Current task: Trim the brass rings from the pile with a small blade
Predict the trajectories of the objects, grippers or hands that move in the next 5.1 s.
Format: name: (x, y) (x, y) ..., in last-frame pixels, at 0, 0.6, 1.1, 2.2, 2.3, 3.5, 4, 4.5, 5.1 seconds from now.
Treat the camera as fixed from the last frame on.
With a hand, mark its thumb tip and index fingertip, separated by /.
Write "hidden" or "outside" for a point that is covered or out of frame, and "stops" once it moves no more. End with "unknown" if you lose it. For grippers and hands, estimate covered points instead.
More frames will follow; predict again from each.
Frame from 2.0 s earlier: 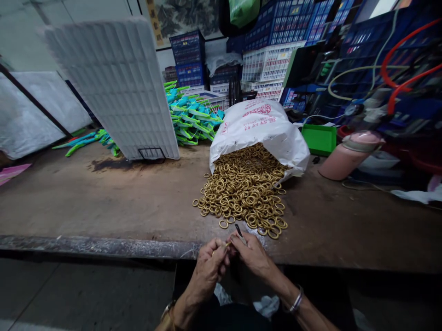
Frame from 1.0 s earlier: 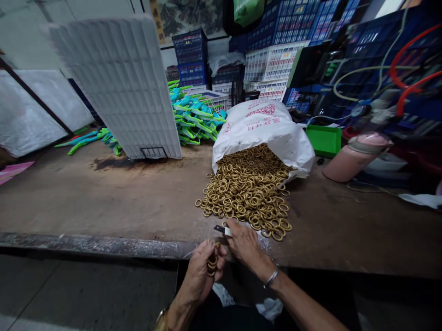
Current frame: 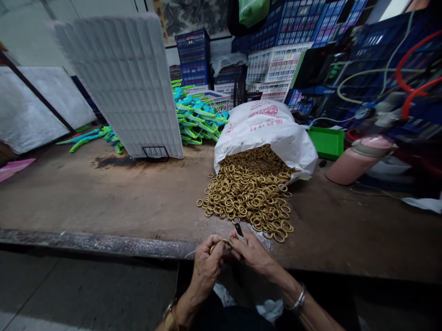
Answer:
small blade with white-wrapped handle: (240, 234) (239, 231) (239, 239) (233, 221) (234, 221) (239, 236) (237, 235) (232, 247) (280, 237)
brass ring: (225, 242) (225, 243) (226, 244) (221, 252) (221, 251) hidden hidden hidden hidden
brass ring: hidden hidden hidden hidden hidden (224, 244) (226, 244) (223, 246) (238, 263)
left hand: (226, 240)/(225, 247) (229, 242)/(226, 252) (223, 241)/(223, 253) (219, 243)/(222, 248) (219, 244)/(222, 244) (223, 243)/(222, 254) (225, 244)/(225, 254) (228, 243)/(223, 254) (241, 260)/(243, 277)
right hand: (228, 237)/(232, 246) (229, 235)/(232, 242) (234, 240)/(232, 245) (237, 224)/(237, 220) (238, 224)/(238, 221) (226, 237)/(231, 246) (229, 236)/(229, 245) (243, 259)/(231, 252) (281, 242)/(277, 237)

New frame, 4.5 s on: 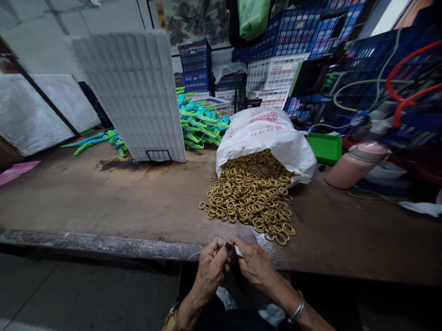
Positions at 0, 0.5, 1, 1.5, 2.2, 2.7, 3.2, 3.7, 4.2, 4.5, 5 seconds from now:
small blade with white-wrapped handle: (235, 249) (283, 240) (278, 241) (279, 241) (260, 237) (259, 235) (247, 249) (245, 247) (244, 247) (293, 231) (294, 227)
brass ring: (227, 246) (241, 263) hidden hidden hidden hidden hidden hidden hidden hidden hidden
brass ring: (281, 239) (276, 242) (272, 245) (267, 247) (250, 244) (246, 242) (241, 242) (238, 242) (242, 249) (251, 249) (240, 261)
left hand: (231, 243)/(227, 254) (245, 260)/(247, 278) (244, 274)/(242, 284) unknown
right hand: (246, 261)/(234, 254) (284, 245)/(279, 239) (289, 246)/(283, 242) (268, 241)/(272, 250) (250, 238)/(251, 249) (248, 237)/(250, 246) (253, 258)/(242, 254) (253, 257)/(242, 253) (258, 258)/(248, 250) (292, 234)/(287, 228) (294, 230)/(291, 230)

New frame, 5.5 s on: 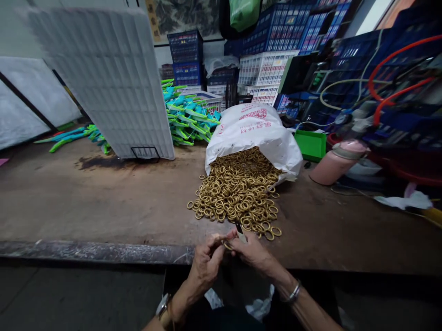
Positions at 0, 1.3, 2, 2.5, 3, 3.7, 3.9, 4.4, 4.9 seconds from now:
small blade with white-wrapped handle: (240, 234) (233, 249) (254, 236) (271, 232) (236, 243) (236, 235) (234, 235) (232, 243) (227, 248)
brass ring: (227, 245) (224, 247) (226, 248) (218, 264) hidden hidden hidden hidden hidden
left hand: (225, 246)/(228, 239) (222, 245)/(221, 255) (223, 251)/(225, 258) (219, 244)/(223, 255) unknown
right hand: (229, 240)/(230, 240) (236, 252)/(230, 253) (264, 243)/(254, 236) (276, 235)/(272, 233) (241, 244)/(234, 242) (226, 236)/(228, 249) (223, 240)/(226, 248) (230, 246)/(228, 252) (236, 258)/(225, 252)

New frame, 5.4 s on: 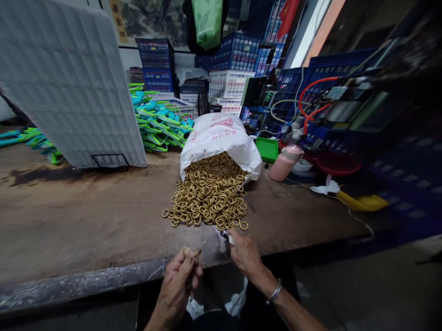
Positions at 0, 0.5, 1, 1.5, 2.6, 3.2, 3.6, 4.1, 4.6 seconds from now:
small blade with white-wrapped handle: (227, 237) (247, 222) (226, 236) (213, 239) (210, 252) (204, 257) (209, 219) (206, 217) (205, 233)
brass ring: (197, 254) (192, 265) hidden hidden hidden hidden hidden hidden hidden
brass ring: (244, 225) (231, 235) (216, 247) (205, 258) (200, 250) (196, 258) (194, 257) hidden hidden
left hand: (193, 252)/(195, 264) (192, 250)/(196, 255) (203, 256)/(204, 249) (202, 263)/(207, 260) (196, 251)/(197, 264) (196, 257)/(196, 271) (192, 252)/(197, 264) (188, 247)/(192, 257) (196, 234)/(193, 242)
right hand: (237, 244)/(228, 239) (247, 224)/(247, 225) (217, 244)/(219, 241) (203, 256)/(204, 255) (206, 253)/(204, 260) (215, 262)/(204, 258) (216, 223)/(209, 217) (212, 219)/(207, 210) (198, 234)/(203, 244)

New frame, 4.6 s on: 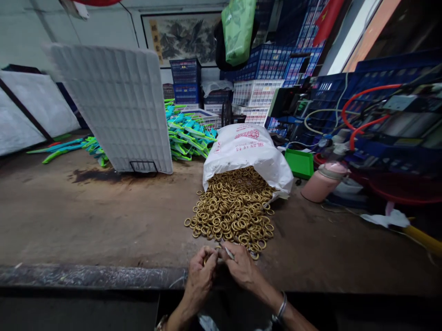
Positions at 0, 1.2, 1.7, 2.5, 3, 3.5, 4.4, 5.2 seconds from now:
small blade with white-wrapped handle: (227, 251) (233, 256) (224, 270) (214, 236) (234, 238) (235, 248) (234, 254) (231, 256)
small bunch of brass rings: hidden hidden hidden (208, 307) (208, 282) (210, 283) (213, 284) (214, 286)
brass ring: (219, 253) (220, 264) (218, 269) hidden hidden hidden hidden hidden
brass ring: hidden hidden hidden hidden (228, 239) (221, 259) (220, 261) (218, 266)
left hand: (218, 251)/(214, 259) (218, 264)/(216, 278) (219, 267)/(217, 280) (212, 281)/(217, 291) (211, 259)/(213, 262) (219, 255)/(216, 267) (219, 261)/(216, 264) (215, 260)/(215, 265)
right hand: (220, 251)/(225, 263) (224, 257)/(224, 266) (234, 281)/(222, 276) (223, 240)/(218, 236) (225, 237)/(226, 245) (222, 251)/(224, 258) (221, 256)/(219, 259) (220, 256)/(223, 269)

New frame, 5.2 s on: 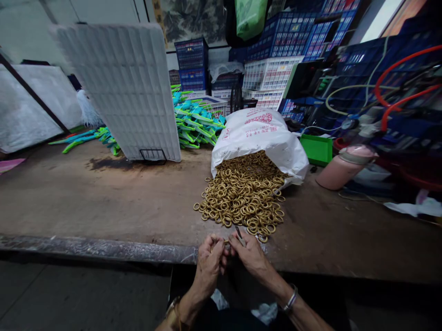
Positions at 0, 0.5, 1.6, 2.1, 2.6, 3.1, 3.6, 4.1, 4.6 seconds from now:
small blade with white-wrapped handle: (240, 236) (241, 242) (218, 221) (227, 224) (236, 256) (215, 222) (216, 221) (230, 234) (236, 241)
small bunch of brass rings: (223, 261) (223, 262) (209, 270) (210, 268) (201, 261) (202, 264) hidden hidden hidden
left hand: (224, 239)/(224, 244) (227, 242)/(228, 252) (212, 246)/(216, 254) (214, 247)/(214, 253) (205, 240)/(203, 246) (208, 244)/(208, 247) (237, 281)/(240, 289) (221, 254)/(222, 255) (228, 257)/(228, 263)
right hand: (229, 236)/(232, 248) (237, 242)/(233, 247) (227, 227)/(223, 223) (236, 229)/(231, 225) (232, 254)/(237, 261) (222, 227)/(221, 221) (225, 227)/(221, 222) (235, 236)/(229, 232) (238, 240)/(234, 238)

